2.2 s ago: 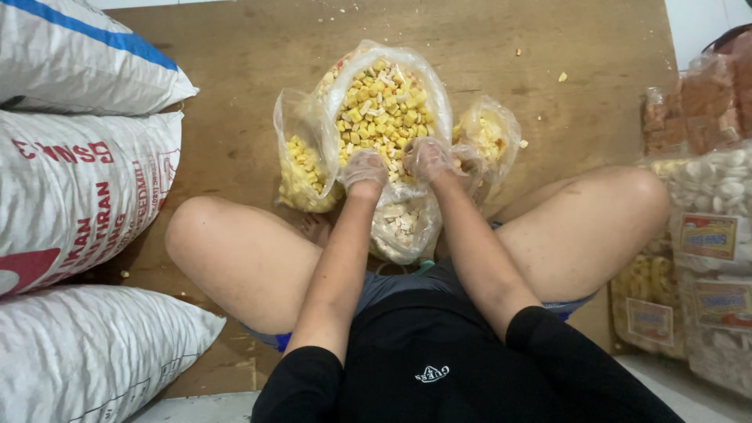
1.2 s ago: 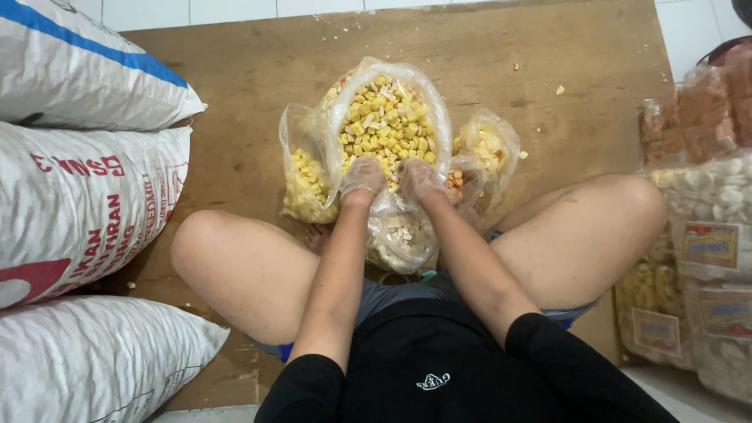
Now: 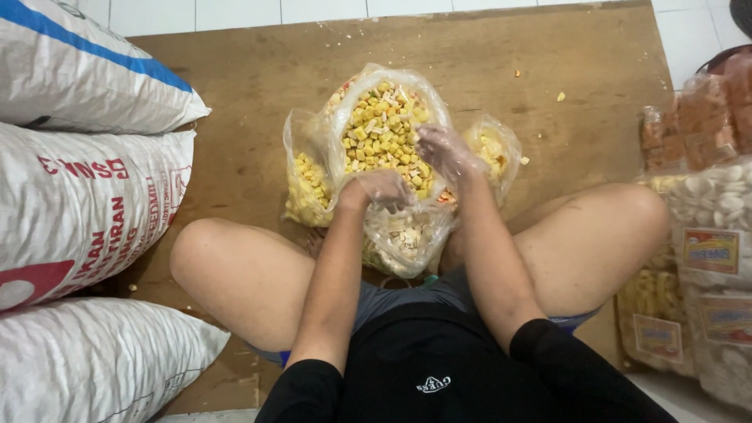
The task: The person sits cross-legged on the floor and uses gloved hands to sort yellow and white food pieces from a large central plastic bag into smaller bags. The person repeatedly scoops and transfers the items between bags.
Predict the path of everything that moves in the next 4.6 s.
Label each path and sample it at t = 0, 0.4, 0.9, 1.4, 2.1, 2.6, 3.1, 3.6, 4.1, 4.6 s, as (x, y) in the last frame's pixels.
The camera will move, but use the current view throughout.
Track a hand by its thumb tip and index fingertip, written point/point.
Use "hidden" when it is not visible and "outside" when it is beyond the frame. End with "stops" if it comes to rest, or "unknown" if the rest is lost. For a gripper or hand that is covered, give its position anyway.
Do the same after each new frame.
pale snack piece: hidden hidden hidden hidden hidden hidden (410, 134) (402, 155) hidden hidden
left hand: (407, 205)/(404, 201) (379, 180)/(378, 182) (380, 181)/(377, 185) (373, 176)/(369, 179) (376, 180)/(368, 182) (391, 179)/(390, 176) (395, 183)/(396, 180) (400, 189)/(402, 191) (405, 152)/(404, 148) (379, 133)/(378, 133)
right hand: (418, 134)/(420, 129) (396, 218)/(398, 217) (397, 182)/(401, 183) (407, 180)/(407, 178) (409, 180)/(407, 178) (418, 172)/(416, 167) (417, 131)/(414, 124) (407, 150)/(403, 148) (408, 215)/(405, 217) (421, 139)/(409, 123)

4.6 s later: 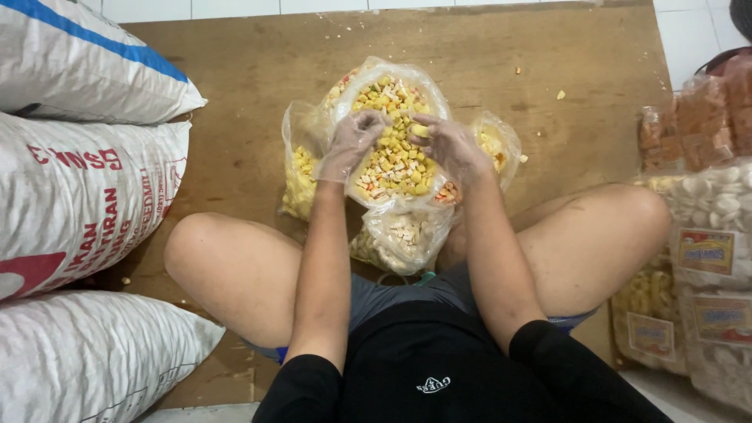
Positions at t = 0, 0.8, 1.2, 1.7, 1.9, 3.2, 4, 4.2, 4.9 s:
small clear plastic bag of yellow pieces: (302, 168) (287, 175) (307, 165) (307, 165) (307, 165) (307, 165) (307, 165) (307, 165) (287, 176)
pale yellow snack piece: hidden hidden hidden hidden hidden hidden (381, 118) (365, 114) hidden
left hand: (382, 127)/(381, 128) (342, 99)/(344, 101) (395, 154)/(392, 160) (381, 174)/(379, 178) (380, 171)/(378, 174) (379, 162)/(377, 158) (388, 126)/(381, 113) (367, 119)/(362, 107) (322, 137)/(325, 137)
right hand: (424, 134)/(412, 118) (337, 161)/(335, 132) (390, 165)/(393, 145) (404, 178)/(406, 164) (393, 162)/(403, 167) (394, 173)/(404, 163) (408, 122)/(416, 114) (409, 121)/(416, 114) (391, 175)/(390, 168)

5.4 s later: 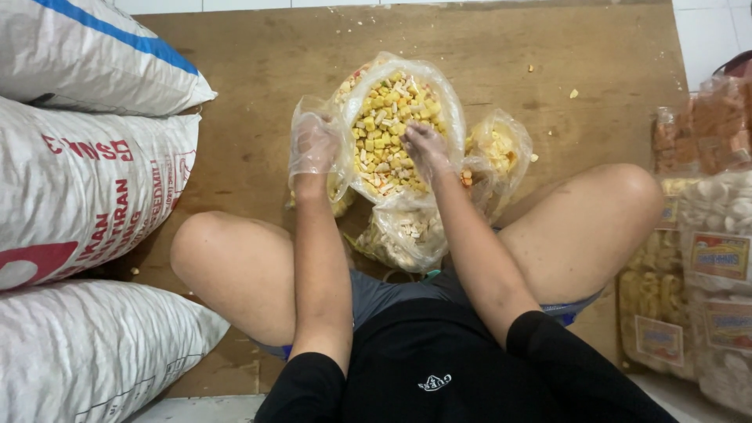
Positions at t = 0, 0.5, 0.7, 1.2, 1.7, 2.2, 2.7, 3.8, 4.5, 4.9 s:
small clear plastic bag of yellow pieces: (334, 179) (332, 179) (337, 177) (318, 165) stops
pale yellow snack piece: (404, 137) (348, 141) hidden hidden hidden hidden hidden hidden hidden hidden
left hand: (331, 137)/(334, 128) (318, 123)/(323, 128) (330, 113)/(336, 122) (393, 168)/(390, 172) (385, 167)/(381, 169) (392, 161)/(393, 168) (392, 154)/(397, 160) (367, 108)/(364, 102) (405, 167)/(406, 166) (421, 190)/(407, 189)
right hand: (405, 130)/(410, 125) (362, 141)/(360, 130) (372, 135)/(369, 128) (398, 178)/(410, 155) (394, 178)/(404, 160) (385, 177)/(394, 165) (384, 174)/(390, 166) (405, 137)/(403, 123) (423, 174)/(426, 182) (425, 154)/(430, 148)

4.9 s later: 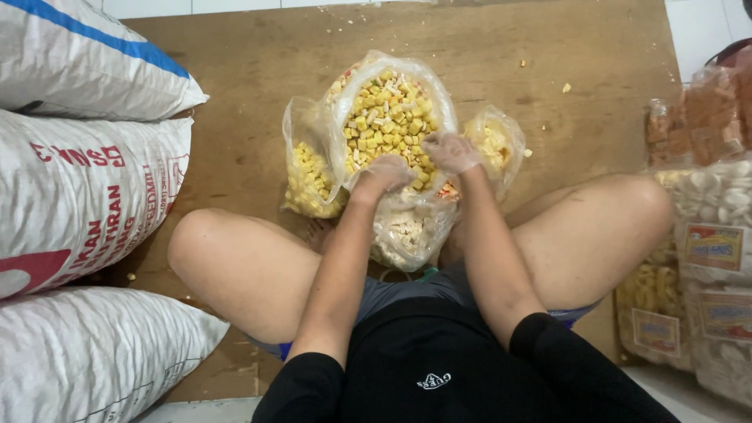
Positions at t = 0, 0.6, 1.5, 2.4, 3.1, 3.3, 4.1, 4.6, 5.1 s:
small clear plastic bag of yellow pieces: (311, 166) (311, 166) (311, 166) (311, 166) (328, 179) (329, 183) (309, 168) stops
yellow snack piece: hidden hidden hidden (412, 128) (381, 132) (344, 143) hidden hidden hidden
left hand: (413, 187)/(400, 186) (382, 153)/(376, 149) (380, 146)/(373, 135) (395, 144)/(398, 142) (329, 138)/(324, 150) (322, 112)/(327, 122) (378, 165)/(372, 145) (378, 167)/(377, 156) (393, 127)/(385, 126)
right hand: (416, 150)/(421, 144) (414, 183)/(420, 171) (418, 165)/(414, 157) (416, 129)/(418, 119) (387, 131)/(388, 121) (356, 147)/(352, 129) (396, 164)/(402, 152) (400, 183)/(408, 173) (404, 155)/(408, 147)

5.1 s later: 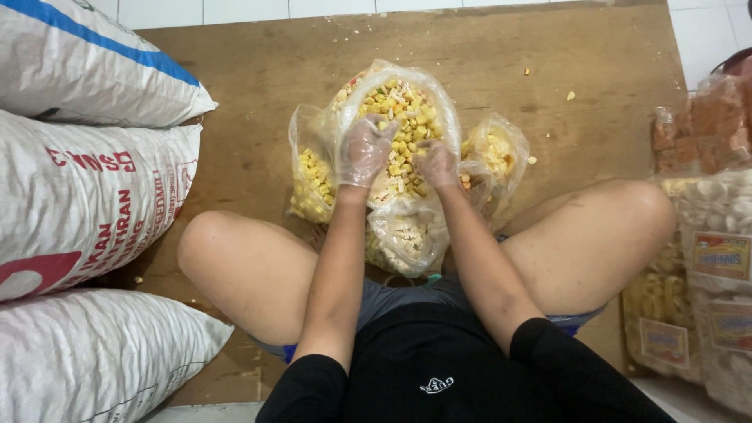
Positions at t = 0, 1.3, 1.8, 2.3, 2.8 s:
left hand: (398, 129)/(391, 128) (405, 143)/(390, 145) (388, 175)/(386, 175) (388, 170)/(387, 171) (394, 171)/(389, 169)
right hand: (409, 157)/(413, 150) (394, 171)/(405, 151) (406, 189)/(420, 170) (400, 180)/(406, 172) (393, 180)/(395, 177)

